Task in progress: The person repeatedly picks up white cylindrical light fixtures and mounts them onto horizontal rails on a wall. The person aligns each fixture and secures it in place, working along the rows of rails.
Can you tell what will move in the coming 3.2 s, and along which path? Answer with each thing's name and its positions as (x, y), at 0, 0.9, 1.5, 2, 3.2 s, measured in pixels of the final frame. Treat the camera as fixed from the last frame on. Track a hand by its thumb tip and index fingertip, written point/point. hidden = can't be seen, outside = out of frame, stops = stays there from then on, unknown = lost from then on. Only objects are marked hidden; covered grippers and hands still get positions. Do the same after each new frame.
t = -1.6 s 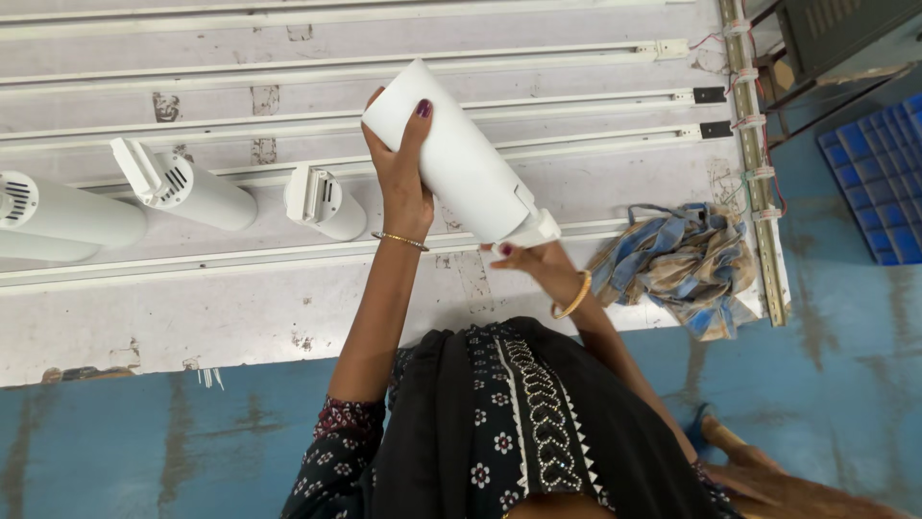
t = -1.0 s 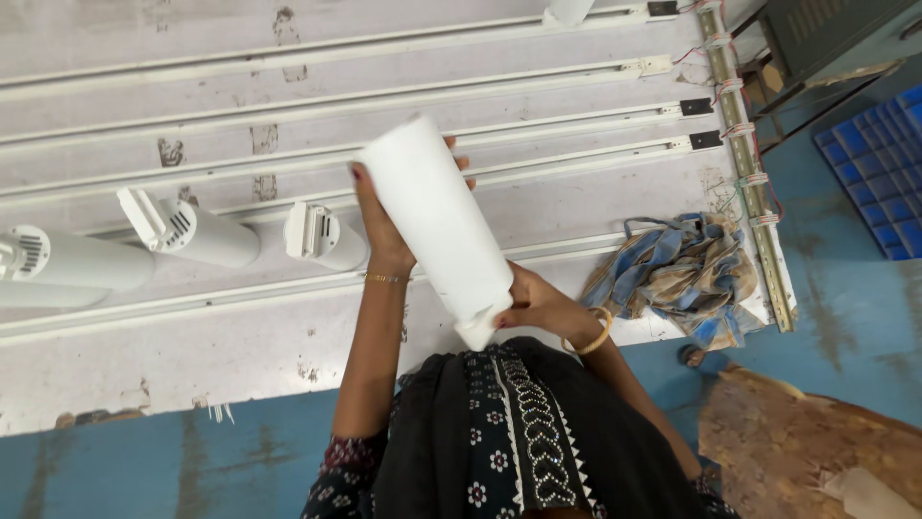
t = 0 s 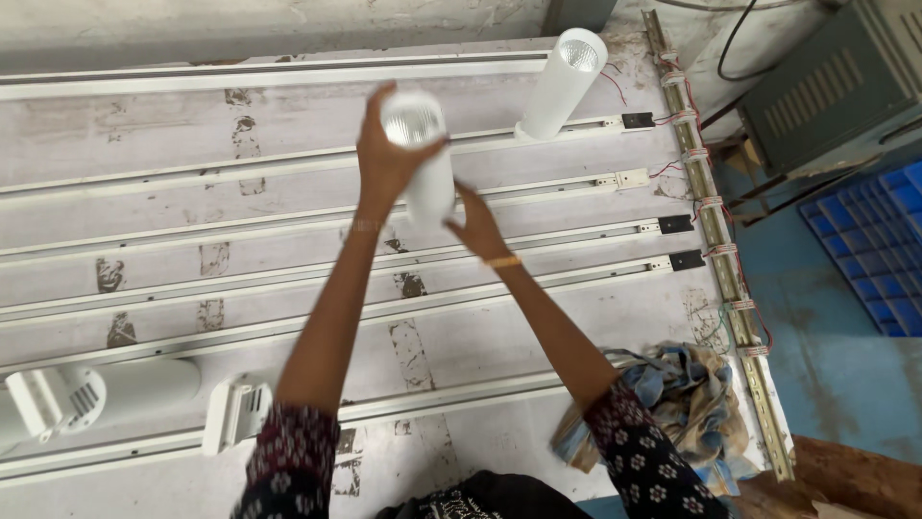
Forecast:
white cylindrical light fixture: (422, 156) (449, 85) (457, 88) (455, 82) (460, 94)
left hand: (448, 141)/(394, 81) (478, 69)/(444, 15) (488, 82)/(462, 17) (490, 85)/(461, 11) (486, 75)/(470, 40)
right hand: (436, 219)/(445, 169) (484, 365)/(481, 349) (464, 317)/(462, 302) (420, 102)/(468, 36) (458, 145)/(455, 108)

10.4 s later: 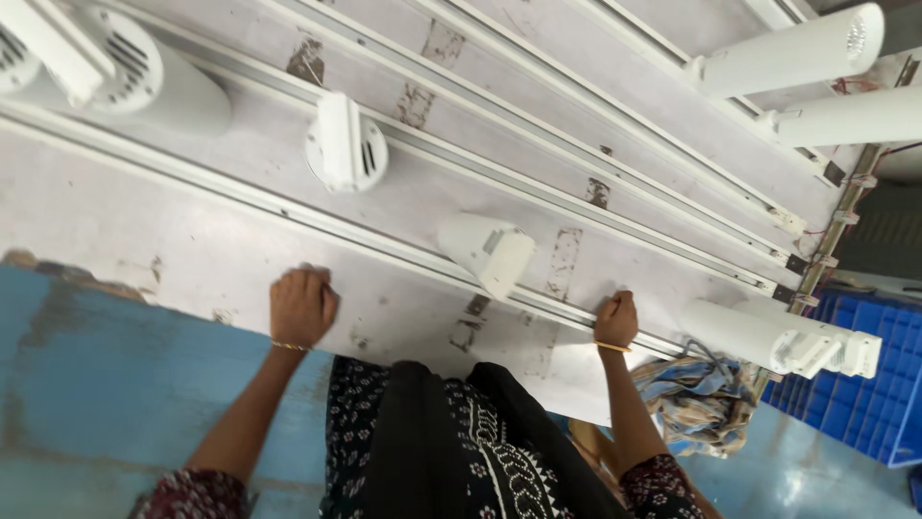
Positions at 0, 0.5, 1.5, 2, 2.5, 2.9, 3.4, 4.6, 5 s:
white cylindrical light fixture: (486, 252) (486, 252) (494, 264) (523, 278) (546, 265) (535, 301) (619, 106) (665, 10) (685, 6)
left hand: (330, 286)/(326, 277) (336, 290)/(333, 279) (356, 320)/(353, 313) (527, 372)/(521, 306) (622, 347)/(576, 285) (640, 455)/(651, 353) (738, 168)/(757, 78) (763, 37)/outside (764, 44)/outside
right hand: (616, 290)/(615, 288) (604, 268)/(607, 270) (492, 303)/(528, 270) (624, 315)/(586, 309) (629, 342)/(593, 341) (591, 359)/(573, 368) (625, 205)/(640, 163) (656, 70)/(682, 40) (675, 99)/(684, 79)

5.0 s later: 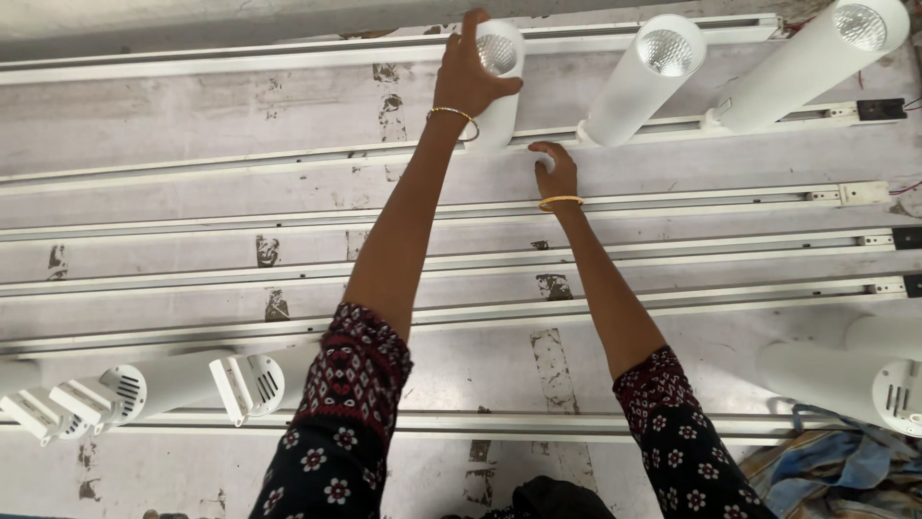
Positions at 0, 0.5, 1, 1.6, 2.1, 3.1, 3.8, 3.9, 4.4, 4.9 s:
white cylindrical light fixture: (494, 84) (502, 94) (500, 91) (501, 94) (502, 95) (520, 104) stops
left hand: (532, 83)/outside (531, 104)/(495, 20) (530, 92)/(500, 9) (533, 91)/(496, 8) (534, 92)/(492, 12) (548, 84)/(482, 35) outside outside (217, 397)/(185, 367) (245, 412)/(199, 373)
right hand: (537, 157)/(528, 138) (522, 138)/(521, 108) (494, 156)/(505, 111) (488, 149)/(509, 116) (491, 147)/(515, 135) (677, 385)/(685, 368) (479, 483)/(475, 451) (436, 505)/(430, 465) (227, 435)/(240, 384) (229, 412)/(246, 383)

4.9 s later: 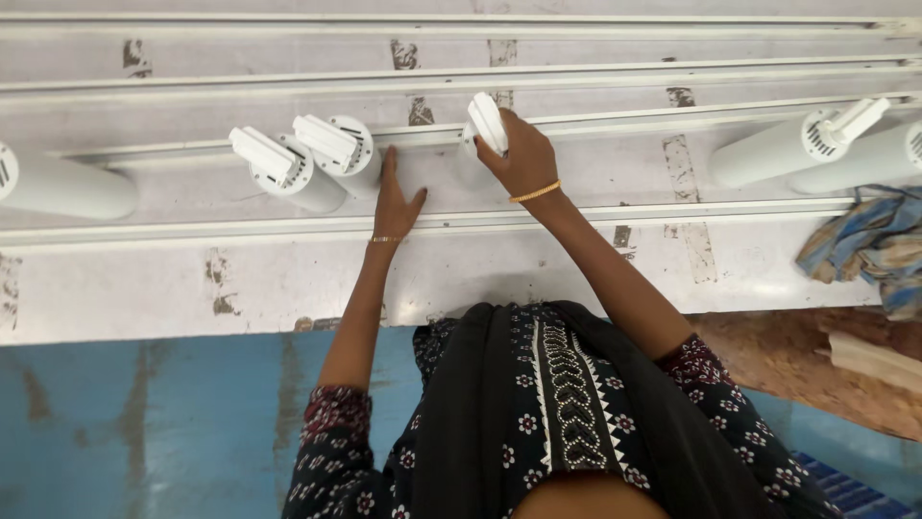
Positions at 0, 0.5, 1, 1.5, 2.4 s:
white cylindrical light fixture: (487, 138) (528, 181) (515, 106) outside outside
left hand: (427, 187)/(392, 139) (501, 237)/(444, 154) (555, 95)/(491, 18) outside outside
right hand: (477, 141)/(493, 114) (610, 154)/(598, 161) (556, 156)/(549, 141) outside outside

